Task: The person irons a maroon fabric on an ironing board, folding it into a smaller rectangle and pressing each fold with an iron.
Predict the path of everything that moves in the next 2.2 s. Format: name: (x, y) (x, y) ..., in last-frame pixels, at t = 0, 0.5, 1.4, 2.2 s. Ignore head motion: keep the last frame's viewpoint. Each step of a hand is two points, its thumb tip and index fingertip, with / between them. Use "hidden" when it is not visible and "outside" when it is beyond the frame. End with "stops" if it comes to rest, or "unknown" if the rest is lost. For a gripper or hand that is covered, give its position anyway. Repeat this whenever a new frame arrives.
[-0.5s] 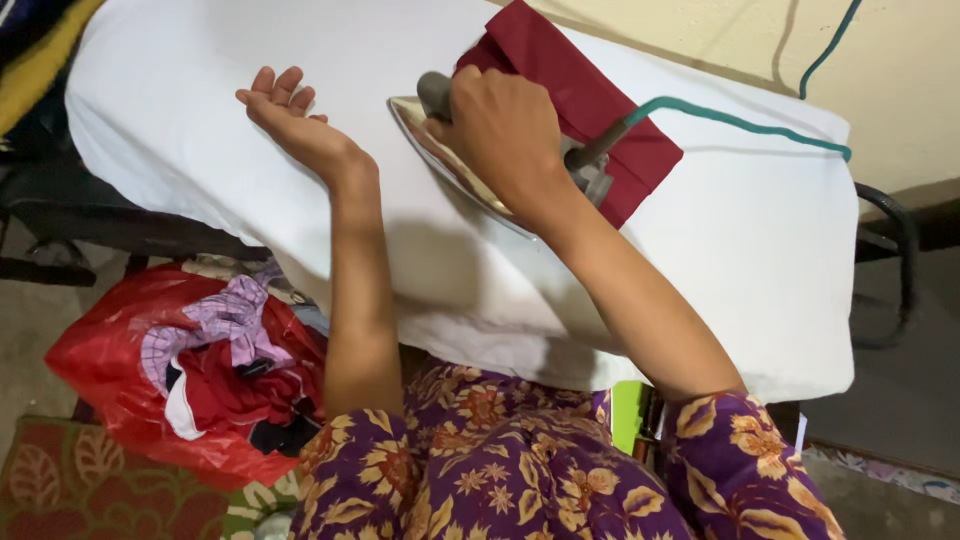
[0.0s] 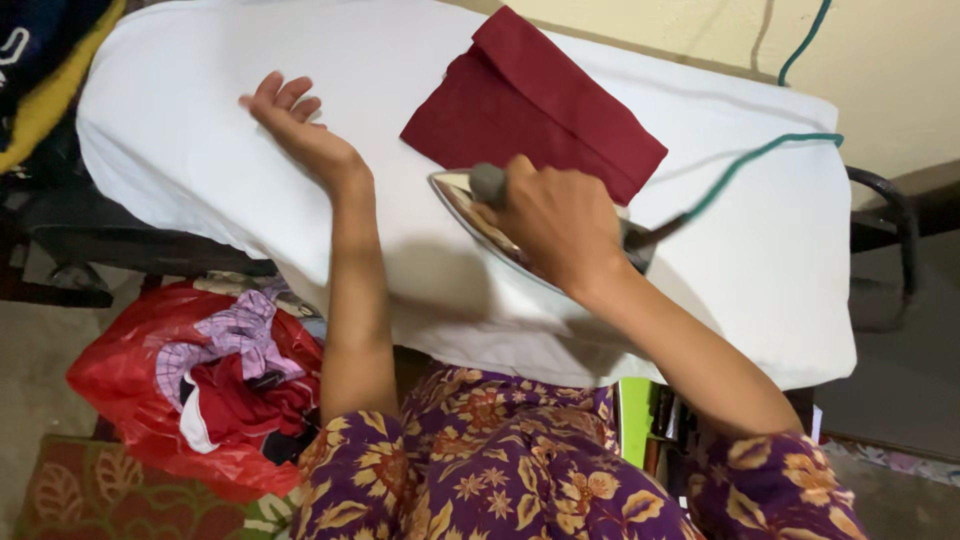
clothes iron with grey handle and green cord: (540, 228) (655, 267) (768, 200) (815, 224)
folded maroon fabric: (533, 117) (533, 117) (533, 117) (698, 246)
left hand: (251, 103)/(280, 74) (498, 108)/(479, 61) (428, 67)/(451, 64) (583, 155)/(588, 160)
right hand: (470, 206)/(530, 199) (648, 245)/(709, 245) (726, 165)/(800, 120) (733, 319)/(706, 288)

